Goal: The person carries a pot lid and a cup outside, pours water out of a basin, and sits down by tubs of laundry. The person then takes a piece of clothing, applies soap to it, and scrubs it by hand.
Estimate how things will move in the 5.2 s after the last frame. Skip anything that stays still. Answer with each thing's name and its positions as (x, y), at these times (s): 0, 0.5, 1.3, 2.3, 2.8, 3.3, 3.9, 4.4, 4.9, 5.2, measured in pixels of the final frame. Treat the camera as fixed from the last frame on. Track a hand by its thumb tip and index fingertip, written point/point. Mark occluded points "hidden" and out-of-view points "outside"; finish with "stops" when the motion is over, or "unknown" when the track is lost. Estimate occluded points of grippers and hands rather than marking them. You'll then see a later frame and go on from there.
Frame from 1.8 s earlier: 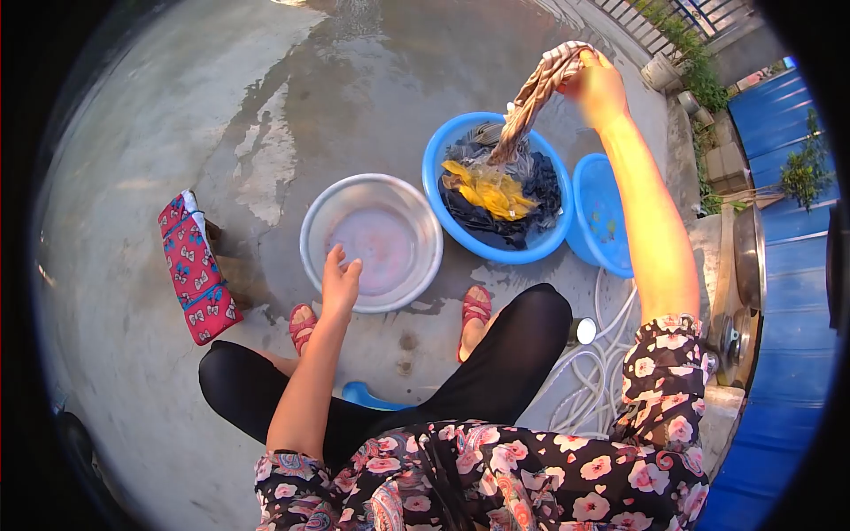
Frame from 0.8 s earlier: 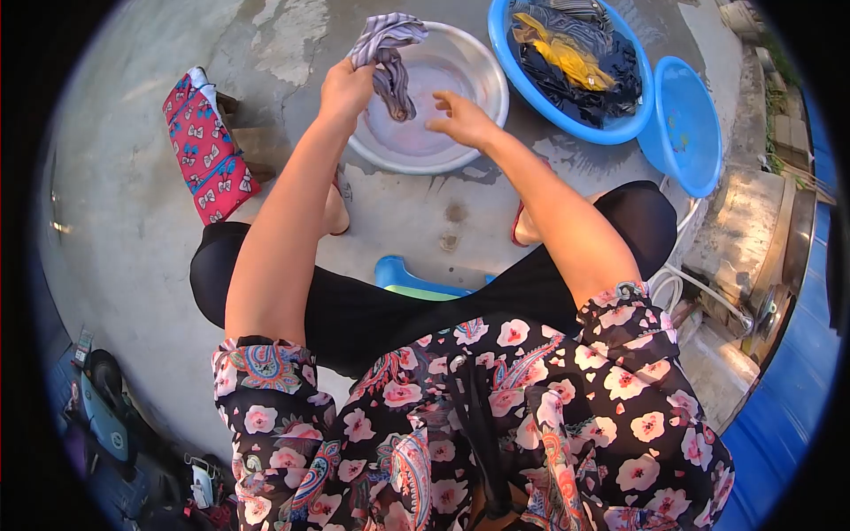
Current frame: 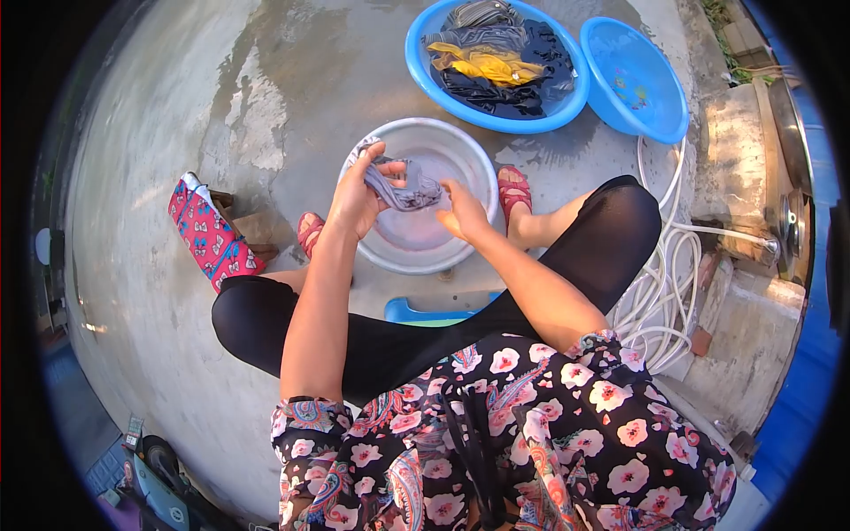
striped lilac garment: (405, 187) (422, 215) (411, 227) (421, 200) (411, 213) (406, 201) (422, 201) (421, 207) stops
left hand: (369, 153)/(386, 149) (391, 219)/(398, 206) (450, 267)/(455, 234) (402, 203)/(406, 202) (395, 201)/(400, 195) (387, 211)/(367, 204) (392, 192)/(405, 185) (388, 196)/(400, 188) (402, 205)/(408, 196) (394, 207)/(405, 204)
right hand: (441, 218)/(442, 193) (450, 189)/(446, 187) (445, 200)/(438, 204) (430, 177)/(428, 168) (425, 188)/(425, 206) (431, 177)/(421, 170) (440, 182)/(440, 177) (449, 203)/(443, 198) (640, 143)/(634, 142) (641, 221)/(640, 221)

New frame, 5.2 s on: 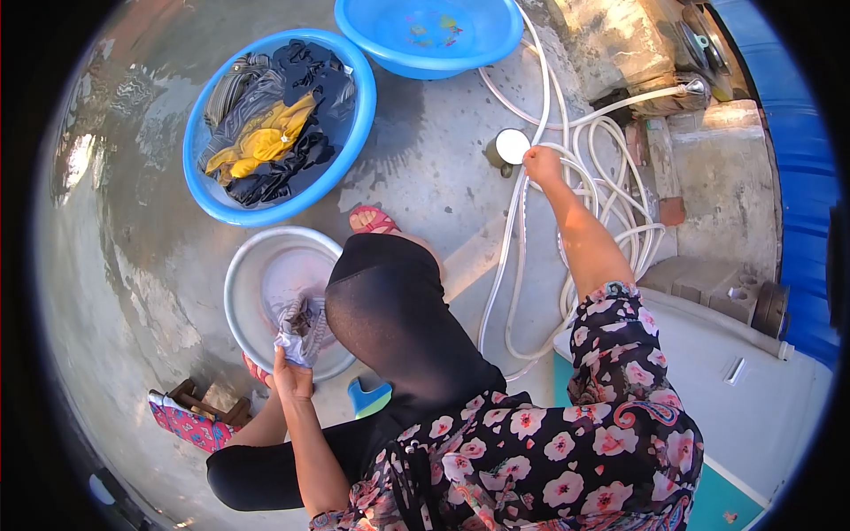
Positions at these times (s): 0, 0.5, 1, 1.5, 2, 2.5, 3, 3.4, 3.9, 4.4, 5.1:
striped lilac garment: (300, 329) (283, 321) (295, 348) (296, 345) (295, 348) (288, 361) (269, 354) (267, 347) (290, 346) (275, 355) (288, 357)
dark green cup of white soap: (509, 147) (509, 147) (479, 251) (475, 257) (475, 257) hidden hidden hidden hidden hidden hidden
left hand: (278, 344)/(286, 331) (279, 345)/(291, 334) (278, 347)/(289, 331) (270, 355)/(279, 332) (268, 355)/(281, 331) (256, 371)/(270, 340) (256, 360)/(262, 335) (257, 360)/(265, 335) (261, 359)/(270, 336) (255, 357)/(259, 342) (286, 341)/(296, 334)
right hand: (525, 159)/(524, 160) (490, 184)/(494, 186) (482, 273)/(483, 273) (474, 251)/(475, 242) (490, 223)/(489, 219) (259, 340)/(258, 336) (295, 372)/(287, 367) (289, 357)/(278, 347) (277, 329)/(283, 328) (266, 342)/(274, 346) (271, 374)/(288, 364)

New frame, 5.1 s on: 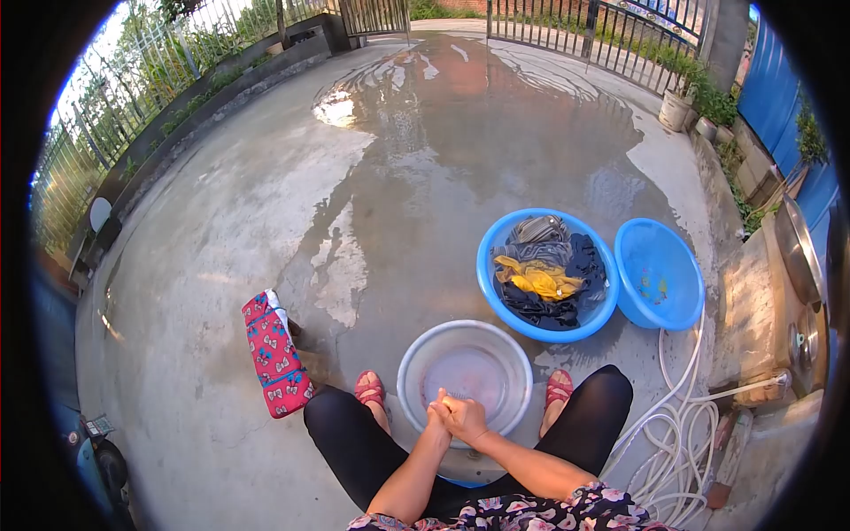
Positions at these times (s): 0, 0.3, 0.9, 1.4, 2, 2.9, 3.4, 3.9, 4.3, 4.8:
right hand: (445, 397)/(454, 404) (445, 393)/(453, 401) (447, 387)/(455, 397) (449, 383)/(458, 395) (441, 390)/(454, 401) (453, 381)/(463, 394) (444, 392)/(457, 402) (445, 387)/(456, 398) (446, 384)/(457, 395) (441, 392)/(454, 403)

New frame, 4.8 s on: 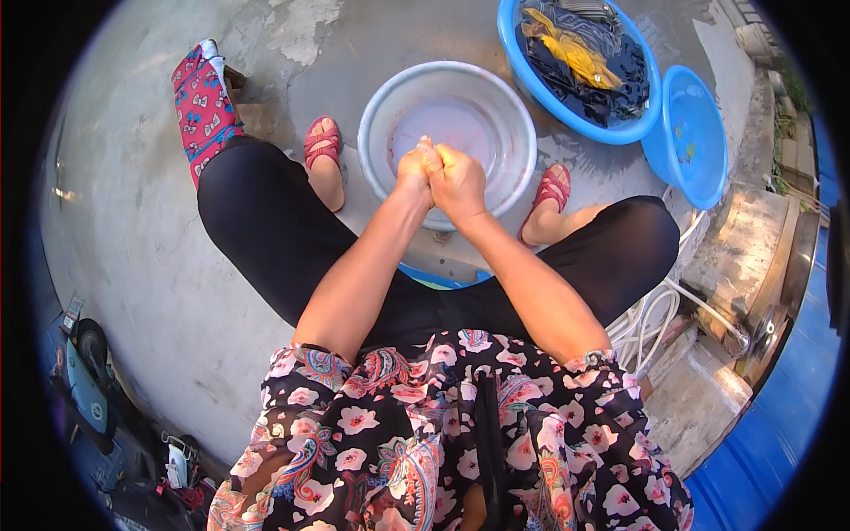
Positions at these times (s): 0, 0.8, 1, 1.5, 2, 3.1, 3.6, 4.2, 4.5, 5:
striped lilac garment: (433, 162) (436, 171) (450, 182) (446, 181) (455, 180) (440, 154) (413, 153) (441, 175) (441, 165) (454, 163)
left hand: (432, 142)/(448, 148) (435, 142)/(450, 149) (438, 143)/(455, 152) (431, 142)/(448, 148) (442, 146)/(464, 160) (400, 125)/(420, 121) (350, 125)/(372, 109) (415, 141)/(436, 149) (421, 136)/(438, 143) (411, 135)/(432, 144)
right hand: (426, 148)/(439, 168) (432, 145)/(446, 166) (444, 137)/(454, 159) (437, 142)/(451, 159) (468, 114)/(470, 143) (463, 153)/(451, 137) (467, 186)/(465, 180) (438, 137)/(446, 153) (440, 126)/(445, 144) (425, 149)/(429, 148)

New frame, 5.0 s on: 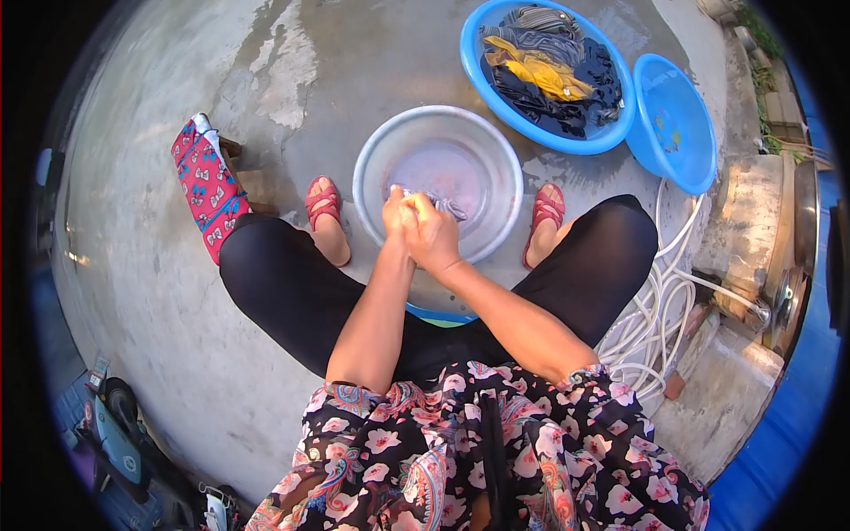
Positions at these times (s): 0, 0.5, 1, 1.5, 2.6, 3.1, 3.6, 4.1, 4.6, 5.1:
striped lilac garment: (441, 207) (455, 207) (424, 200) (415, 209) (411, 225) (429, 222) (420, 235) (421, 228) (433, 221) (423, 216)
left hand: (399, 186)/(420, 191) (402, 189)/(419, 193) (410, 193)/(429, 199) (407, 195)/(425, 200) (403, 192)/(418, 198) (409, 195)/(429, 200) (408, 195)/(427, 199) (410, 199)/(429, 204) (416, 196)/(435, 201) (419, 197)/(437, 201)
right hand: (410, 200)/(414, 198) (423, 198)/(423, 196) (428, 195)/(427, 196) (422, 198)/(425, 194) (414, 205)/(415, 202) (427, 191)/(429, 187) (418, 204)/(419, 201) (417, 207)/(417, 203) (428, 196)/(428, 193) (424, 203)/(424, 200)

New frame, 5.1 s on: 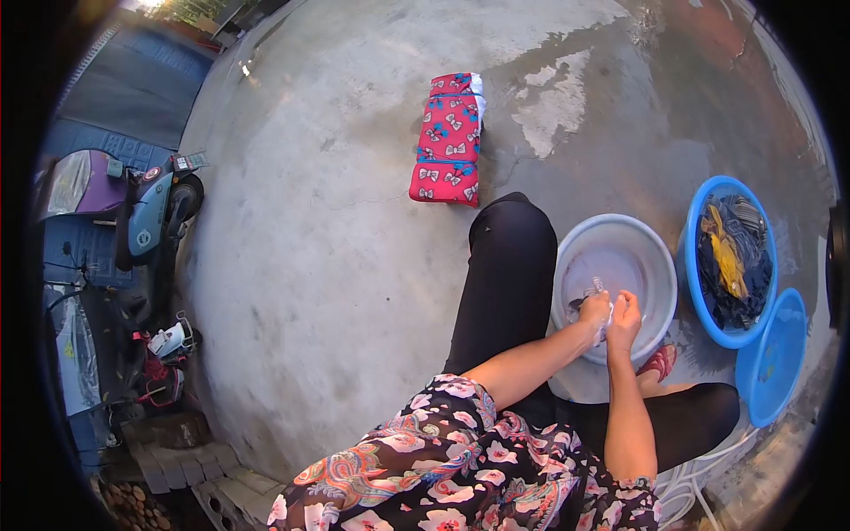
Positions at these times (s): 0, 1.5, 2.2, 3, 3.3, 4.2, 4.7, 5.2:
striped lilac garment: (600, 303) (599, 321) (597, 317) (602, 313) (602, 309) (599, 310) (610, 306) (610, 301)
left hand: (603, 288)/(609, 300) (598, 291)/(607, 303) (592, 283)/(604, 293) (598, 287)/(610, 299) (596, 282)/(606, 295) (602, 278)/(611, 290) (606, 278)/(616, 292) (609, 272)/(619, 286)

